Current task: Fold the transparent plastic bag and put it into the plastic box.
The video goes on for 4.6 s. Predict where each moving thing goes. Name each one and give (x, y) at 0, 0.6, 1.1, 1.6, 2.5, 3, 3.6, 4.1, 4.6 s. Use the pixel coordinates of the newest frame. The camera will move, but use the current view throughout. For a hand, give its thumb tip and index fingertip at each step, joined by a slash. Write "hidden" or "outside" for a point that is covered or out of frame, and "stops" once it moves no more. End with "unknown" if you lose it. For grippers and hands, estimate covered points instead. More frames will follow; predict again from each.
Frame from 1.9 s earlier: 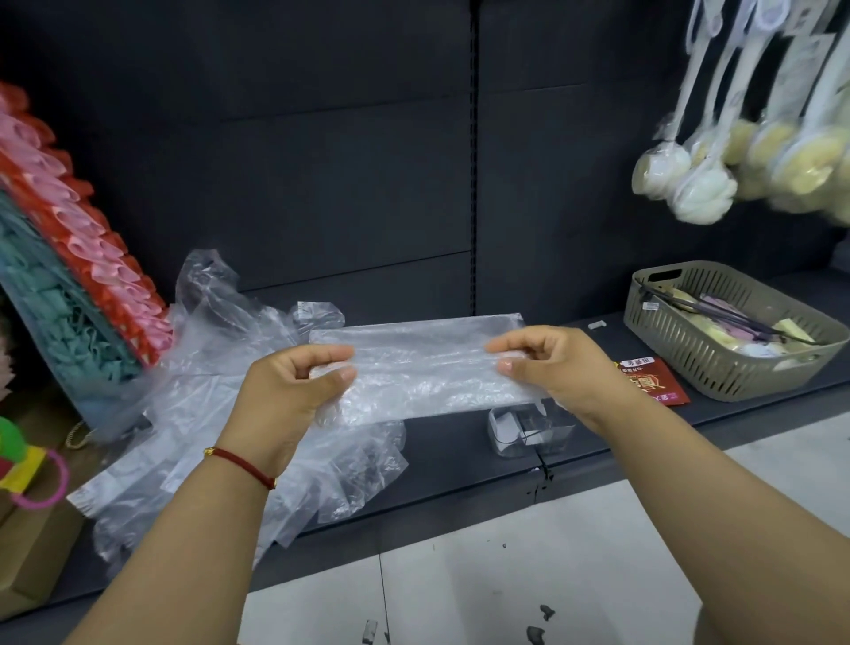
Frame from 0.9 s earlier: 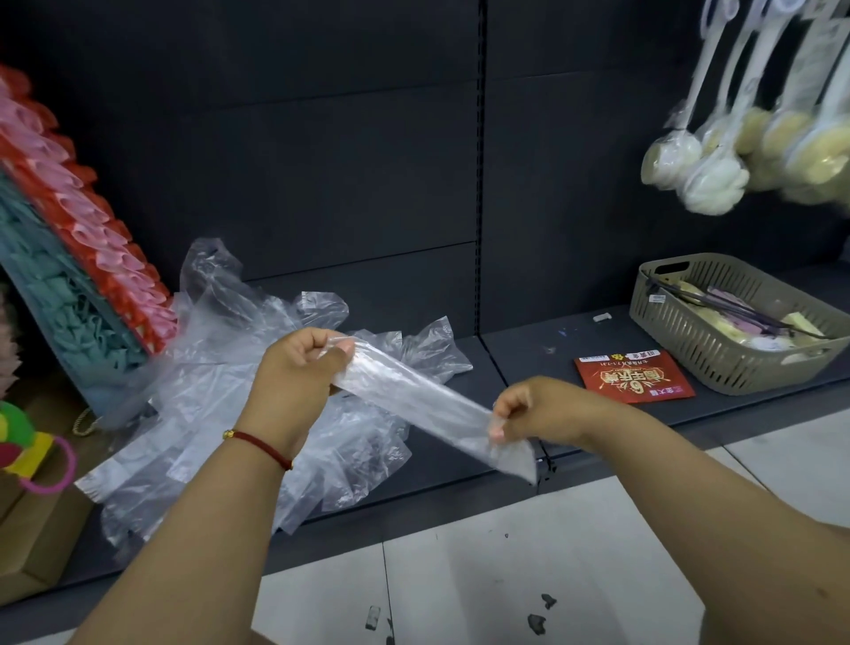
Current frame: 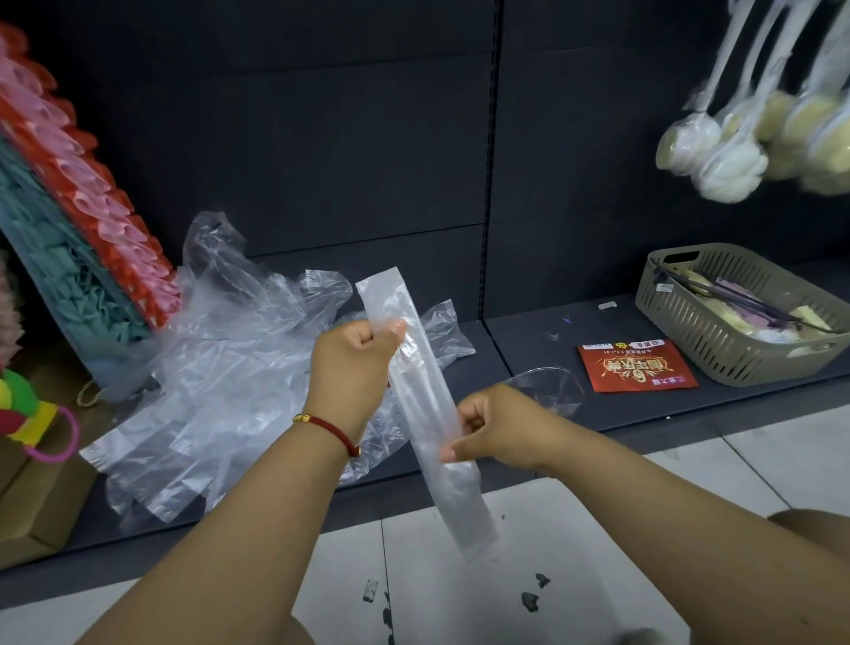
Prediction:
transparent plastic bag: (430, 412) (457, 393) (470, 413) (466, 399) (456, 408) (451, 370) (468, 360) (467, 361) (455, 347)
left hand: (406, 316)/(387, 356) (448, 372)/(449, 388) (433, 340)/(443, 364) (422, 322)/(452, 341) (456, 382)/(462, 329) (452, 364)/(442, 386) (466, 387)/(465, 396) (467, 374)/(461, 389) (448, 354)/(456, 363)
right hand: (439, 458)/(451, 445) (461, 367)/(462, 380) (473, 347)/(471, 363) (472, 346)/(476, 362) (466, 359)/(482, 361) (484, 322)/(488, 338) (468, 358)/(458, 370) (465, 370)/(475, 313) (465, 353)/(471, 345)

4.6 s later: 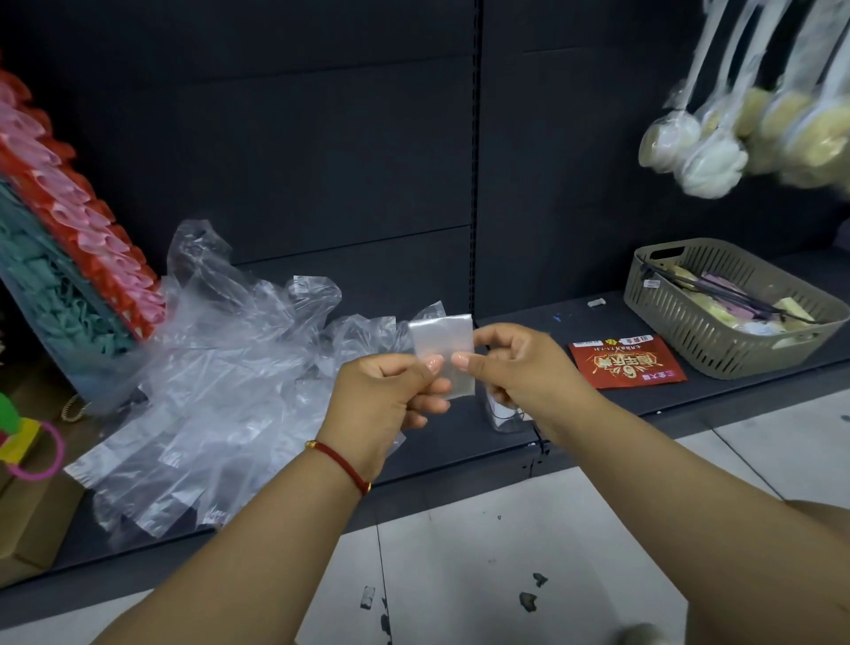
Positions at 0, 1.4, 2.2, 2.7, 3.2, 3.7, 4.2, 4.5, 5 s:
transparent plastic bag: (442, 350) (467, 369) (491, 326) (509, 372) (500, 391) (501, 385) (499, 390) hidden hidden
transparent plastic bag: hidden hidden hidden (347, 440) (347, 440) (347, 440) (310, 418) (349, 388) (349, 380)
left hand: (436, 357)/(443, 366) (460, 351)/(435, 336) (484, 302)/(491, 314) (485, 364)/(497, 371) (489, 389)/(493, 390) (456, 425)/(443, 403) (366, 389)/(363, 402) (346, 334)/(343, 351) (304, 341)/(312, 332)
right hand: (452, 356)/(458, 348) (466, 326)/(470, 359) (498, 308)/(499, 323) (528, 382)/(533, 394) (509, 391)/(515, 397) (508, 401)/(518, 399) (439, 402)/(446, 404) (454, 341)/(472, 331) (446, 337)/(447, 362)

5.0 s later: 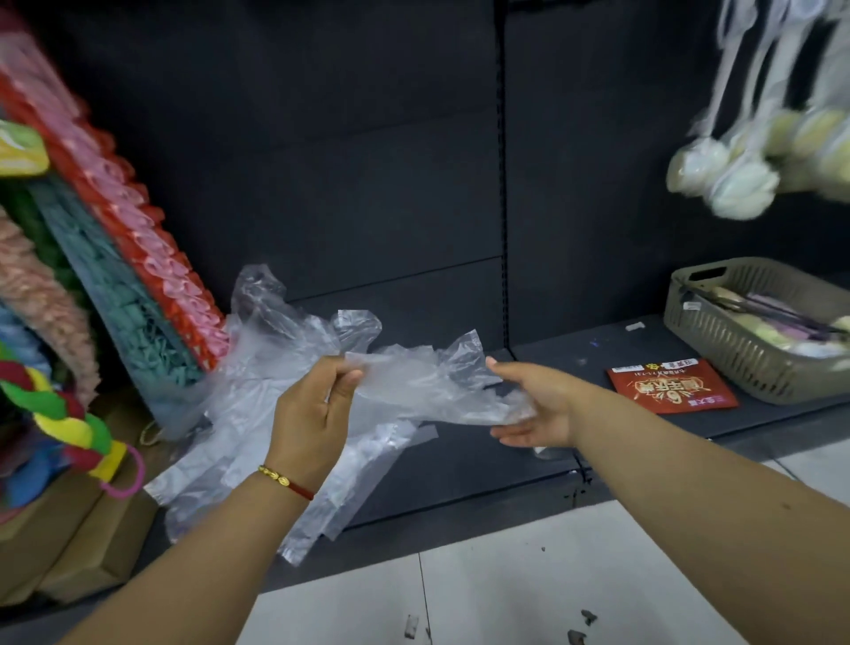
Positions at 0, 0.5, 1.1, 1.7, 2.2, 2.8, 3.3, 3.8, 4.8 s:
transparent plastic bag: (392, 406) (403, 418) (397, 439) (386, 410) (445, 436) (424, 423) (389, 426) (408, 413) (439, 433)
left hand: (356, 370)/(361, 362) (295, 387)/(306, 400) (285, 383)/(299, 409) (287, 377)/(302, 394) (376, 426)/(381, 436) (321, 411)/(331, 412) (290, 428)/(296, 414) (302, 406)/(306, 403) (348, 390)/(323, 360)
right hand: (480, 364)/(482, 388) (516, 353)/(515, 347) (507, 376)/(522, 386) (458, 415)/(453, 399) (474, 388)/(481, 398) (491, 369)/(478, 397) (471, 405)/(470, 367) (529, 346)/(521, 352) (479, 375)/(478, 379)

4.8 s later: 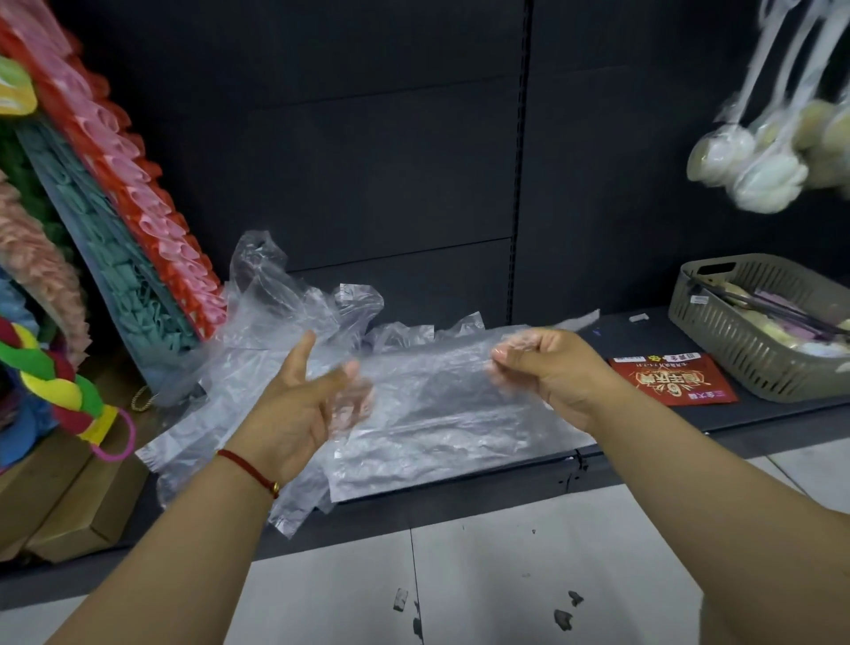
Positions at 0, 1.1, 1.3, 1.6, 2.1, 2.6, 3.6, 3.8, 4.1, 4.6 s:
transparent plastic bag: (445, 412) (427, 387) (429, 389) (423, 388) (422, 377) (415, 385) (438, 446) (433, 427) (456, 397) (462, 401)
left hand: (355, 363)/(328, 331) (335, 351)/(338, 366) (336, 344)/(334, 362) (325, 342)/(322, 350) (346, 387)/(352, 369) (343, 387)/(342, 378) (385, 334)/(386, 338) (371, 307)/(372, 309) (443, 379)/(444, 395) (446, 373)/(457, 383)
right hand: (493, 355)/(491, 359) (510, 331)/(511, 346) (510, 323)/(515, 337) (489, 338)/(514, 298) (490, 360)/(482, 350) (488, 367)/(484, 358) (431, 452)/(438, 442) (433, 447)/(441, 439) (445, 409)/(457, 405) (466, 370)/(461, 388)

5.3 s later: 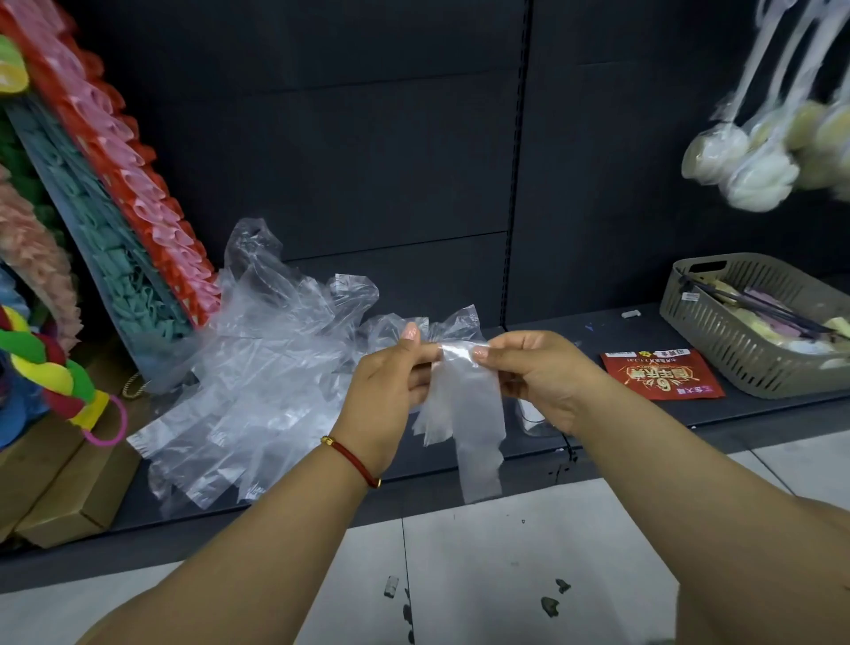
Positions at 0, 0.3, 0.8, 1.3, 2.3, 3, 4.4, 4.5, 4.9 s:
transparent plastic bag: (470, 406) (489, 417) (456, 406) (462, 399) (467, 371) (474, 379) (476, 336) (473, 339) (500, 368)
left hand: (416, 326)/(453, 353) (406, 322)/(447, 341) (440, 364)/(447, 337) (455, 366)/(453, 369) (463, 372)/(444, 416) (469, 371)/(475, 392) (468, 347)/(474, 340) (466, 344)/(470, 346) (494, 366)/(485, 396)
right hand: (469, 353)/(469, 361) (472, 344)/(461, 346) (458, 359)/(460, 359) (465, 353)/(472, 353) (462, 368)/(452, 377) (469, 386)/(472, 327) (488, 355)/(494, 358) (488, 357)/(493, 362) (500, 332)/(497, 361)

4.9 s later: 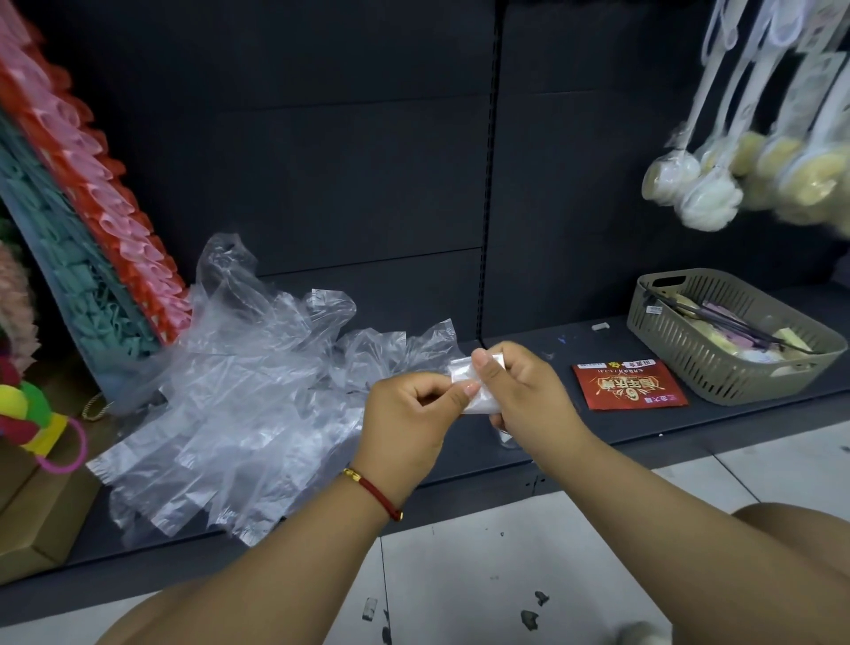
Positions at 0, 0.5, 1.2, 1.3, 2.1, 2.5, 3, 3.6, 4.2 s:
transparent plastic bag: (475, 383) (492, 368) (500, 346) (502, 357) (515, 407) (507, 419) (502, 406) (510, 411) hidden
transparent plastic bag: (401, 351) (401, 351) (401, 351) (401, 351) (401, 351) (401, 351) (401, 351) (403, 355) (418, 317)
left hand: (469, 381)/(461, 411) (472, 321)/(479, 356) (494, 309)/(489, 332) (500, 321)/(495, 339) (509, 414)/(508, 403) (501, 424)/(499, 412) (458, 410)/(448, 398) (403, 378)/(386, 374) (395, 309)/(408, 312)
right hand: (474, 348)/(472, 376) (490, 329)/(493, 358) (505, 322)/(503, 338) (504, 333)/(507, 341) (532, 395)/(530, 412) (515, 403)/(519, 411) (494, 401)/(502, 397) (423, 455)/(429, 430) (449, 344)/(473, 336)

